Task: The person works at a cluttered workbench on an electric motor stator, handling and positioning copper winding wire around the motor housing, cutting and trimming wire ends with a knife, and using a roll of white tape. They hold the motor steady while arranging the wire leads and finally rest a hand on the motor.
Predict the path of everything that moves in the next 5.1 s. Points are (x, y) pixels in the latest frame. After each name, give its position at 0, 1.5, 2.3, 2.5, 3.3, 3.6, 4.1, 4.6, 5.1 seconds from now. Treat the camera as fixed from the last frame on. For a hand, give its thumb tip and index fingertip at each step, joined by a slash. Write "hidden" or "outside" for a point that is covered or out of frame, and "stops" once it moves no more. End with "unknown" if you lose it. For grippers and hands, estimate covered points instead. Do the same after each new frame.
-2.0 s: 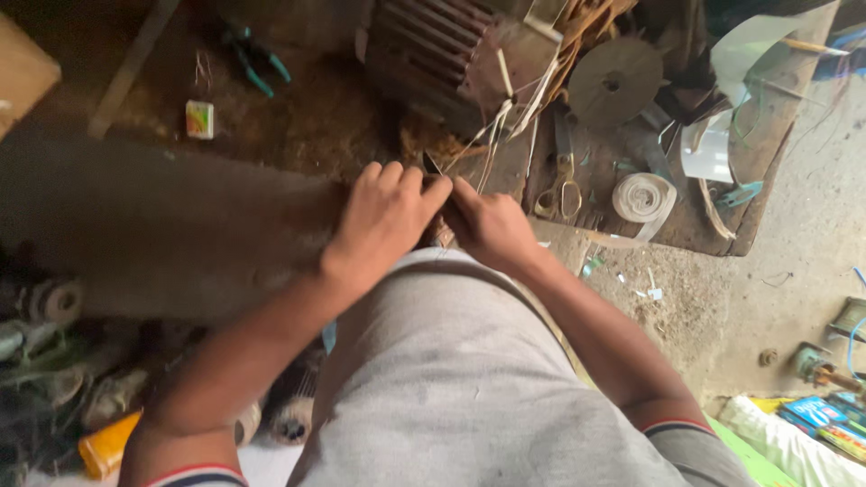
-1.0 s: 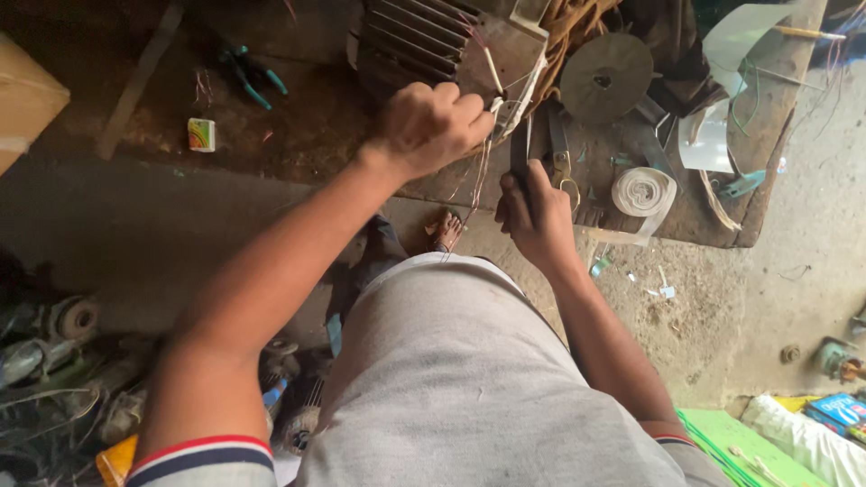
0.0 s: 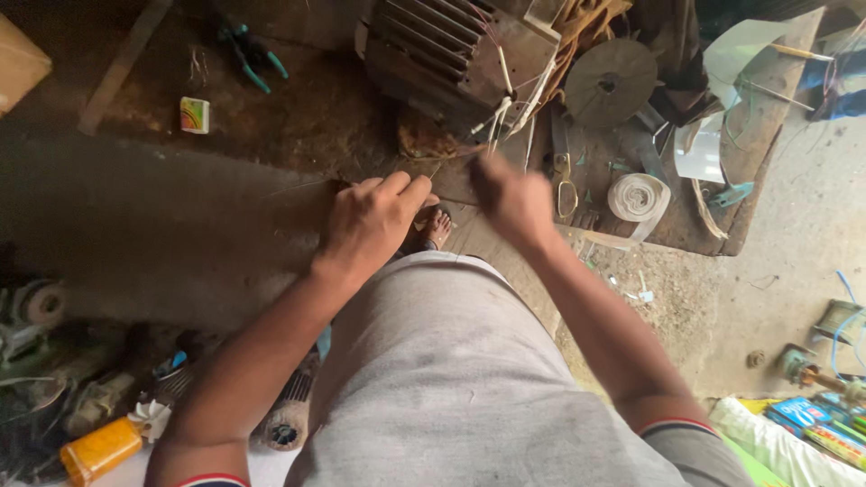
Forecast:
dark-bladed knife: (510, 103) hidden hidden hidden (443, 173) (439, 174) stops
left hand: (436, 196)/(417, 193) (420, 170)/(423, 168) (410, 186)/(421, 175) (420, 176)/(422, 169) (408, 189)/(424, 178) (430, 188)/(438, 186) (411, 178)/(421, 174) stops
right hand: (457, 187)/(469, 181) (489, 163)/(499, 159) (455, 188)/(464, 180) (469, 185)/(477, 181) (450, 183)/(461, 177) (463, 194)/(472, 189) (457, 183)/(470, 181) (457, 191)/(464, 187) (467, 179)/(477, 165)

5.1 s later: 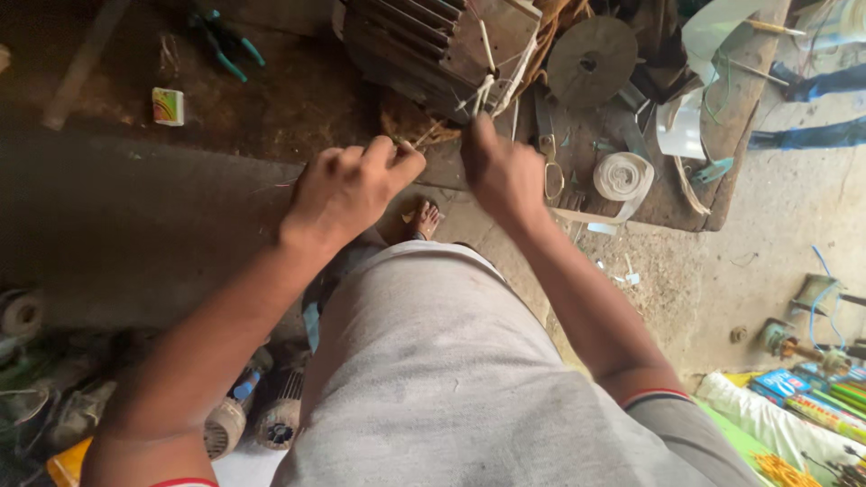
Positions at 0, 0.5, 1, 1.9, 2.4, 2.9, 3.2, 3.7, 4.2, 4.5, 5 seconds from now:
dark-bladed knife: (422, 161) (423, 163) (436, 123) (456, 126) (457, 124) (434, 133) (419, 138) (411, 147) (501, 104) (445, 116) (450, 104)
copper wire lead with short white sleeve: (453, 112) (457, 114) (436, 126) (432, 122) (427, 122) (452, 115) (447, 115) (450, 118) (453, 100) (434, 123) (430, 130)
left hand: (394, 159)/(406, 155) (397, 175)/(403, 171) (356, 161)/(379, 150) (385, 132)/(394, 131) (379, 142)/(390, 135) (406, 162)/(414, 153) (397, 149)/(405, 150) (403, 167)/(402, 156) (439, 117)/(431, 123) (400, 156)/(404, 166) (401, 166)/(401, 166)
right hand: (452, 159)/(461, 145) (435, 186)/(447, 178) (427, 181)/(433, 152) (435, 153)/(449, 152) (423, 163)/(431, 162) (431, 181)/(449, 167) (440, 153)/(455, 152) (433, 179)/(439, 161) (497, 137)/(509, 139) (437, 151)/(450, 141) (438, 146)/(450, 139)

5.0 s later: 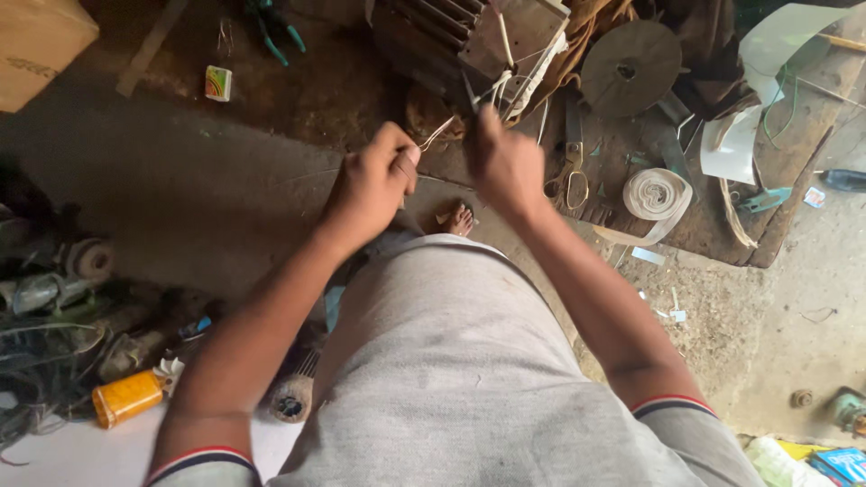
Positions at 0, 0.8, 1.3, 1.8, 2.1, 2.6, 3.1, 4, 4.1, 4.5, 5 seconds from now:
dark-bladed knife: (472, 101) (550, 131) (602, 150) (513, 153) (500, 122) (485, 132) (463, 188) (478, 111) (473, 114) (453, 128) (431, 143)
copper wire lead with long white sleeve: (502, 27) (502, 27) (502, 27) (492, 44) (475, 90) (459, 93) (487, 98) (466, 99) stops
copper wire lead with short white sleeve: (447, 124) (474, 111) (506, 127) hidden hidden hidden hidden hidden hidden hidden hidden
left hand: (415, 158)/(415, 158) (449, 174)/(429, 152) (521, 155)/(501, 164) (455, 31)/(452, 29) (434, 114)/(429, 112) (437, 94)/(419, 85) (486, 97)/(470, 96) (395, 137)/(403, 140) (394, 135)/(405, 136) (391, 141)/(411, 133) (387, 144)/(407, 138)
right hand: (456, 143)/(469, 137) (518, 147)/(508, 155) (578, 168)/(570, 181) (504, 163)/(500, 140) (462, 116)/(459, 115) (450, 132)/(449, 140) (429, 184)/(439, 171) (460, 136)/(473, 146) (444, 147)/(458, 150) (439, 147)/(449, 149) (437, 160)/(450, 158)

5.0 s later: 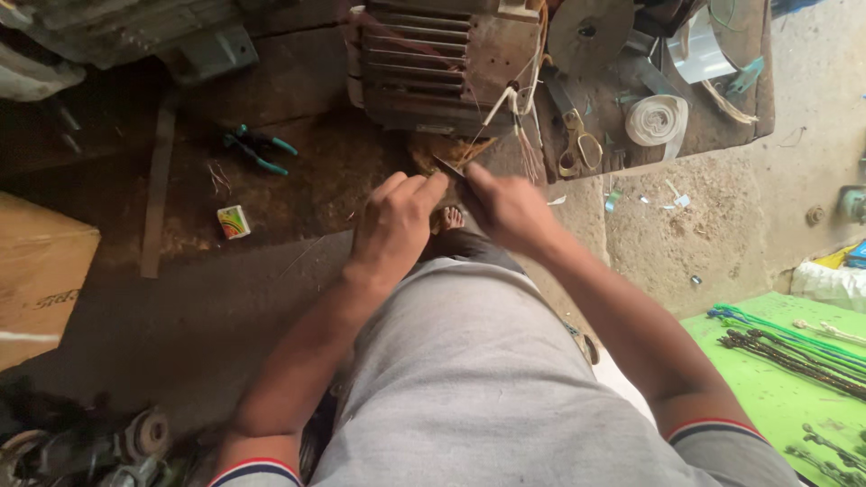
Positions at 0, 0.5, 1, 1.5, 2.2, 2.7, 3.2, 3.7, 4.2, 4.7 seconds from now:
dark-bladed knife: (453, 172) (507, 109) (491, 122) (529, 76) (461, 172) (508, 97) (494, 114) (481, 131) (469, 146) (478, 138)
copper wire lead with long white sleeve: (483, 127) (469, 115) (478, 113) (460, 99) (482, 124) (466, 109) (484, 122) stops
left hand: (427, 194)/(442, 181) (444, 179)/(448, 169) (446, 198)/(457, 181) (465, 168)/(471, 161) (463, 200)/(465, 193) (465, 175)/(469, 166) (464, 188)/(463, 185) (459, 190)/(458, 185) (461, 176)/(471, 171) (464, 189)/(464, 188)
right hand: (466, 184)/(476, 176) (506, 138)/(521, 138) (493, 145)/(503, 147) (532, 107)/(543, 104) (482, 178)/(491, 167) (521, 126)/(521, 110) (485, 182)/(496, 167) (481, 180)/(490, 173) (491, 168)/(492, 148) (484, 182)/(492, 169)

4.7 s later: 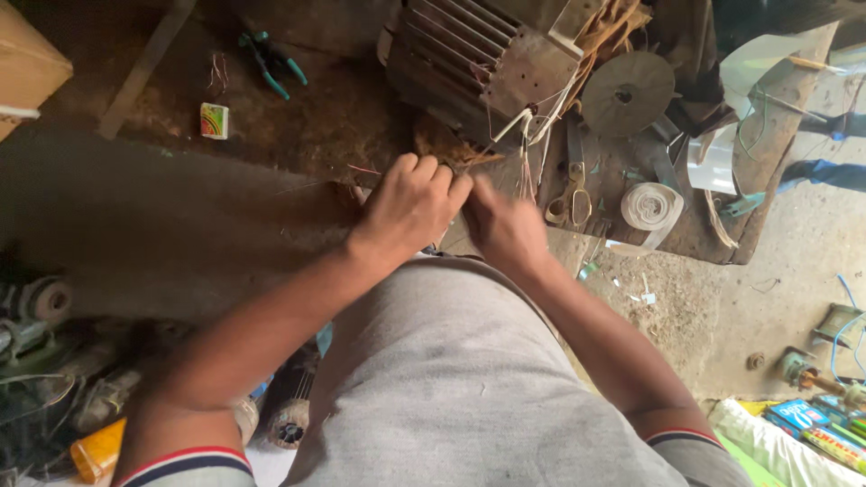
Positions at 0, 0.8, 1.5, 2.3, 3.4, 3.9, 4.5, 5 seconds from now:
dark-bladed knife: (479, 152) (498, 148) (502, 139) (465, 165) (495, 145) hidden hidden (584, 138)
copper wire lead with long white sleeve: (492, 141) (495, 135) (500, 134) (498, 140) (498, 135) (495, 136) (492, 138) (520, 112)
left hand: (446, 193)/(447, 192) (441, 192)/(446, 190) (442, 183)/(453, 181) (443, 187)/(455, 185) (442, 184)/(450, 183) (455, 186)/(462, 176) (443, 193)/(455, 184) (512, 140)/(512, 123)
right hand: (468, 196)/(480, 186) (490, 174)/(503, 177) (491, 169)/(506, 167) (484, 186)/(489, 172) (485, 174)/(499, 168) (496, 191)/(501, 177) (476, 187)/(486, 178) (570, 172)/(571, 168)

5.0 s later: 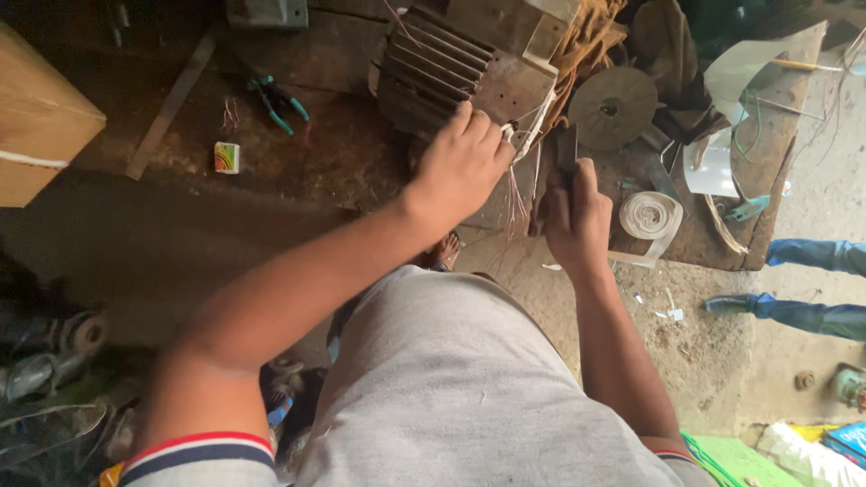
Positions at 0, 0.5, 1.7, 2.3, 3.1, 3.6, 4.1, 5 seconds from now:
dark-bladed knife: (567, 152) (495, 170) (446, 185) (483, 164) (445, 197) (509, 159) (579, 118) (579, 118)
copper wire lead with long white sleeve: (503, 131) (484, 155) (482, 153) (483, 157) (477, 160) (481, 157) (476, 153) (468, 172)
left hand: (497, 158)/(497, 142) (447, 185)/(456, 179) (421, 210)/(438, 195) (431, 222)/(436, 213) (430, 209)/(438, 197) (422, 222)/(443, 197) (428, 220)/(438, 199) (573, 196)/(633, 220)
right hand: (557, 185)/(558, 181) (485, 196)/(495, 190) (476, 199)/(486, 187) (467, 198)/(475, 188) (465, 214)/(473, 209) (581, 216)/(570, 203) (498, 322)/(493, 305) (596, 351)/(632, 313)

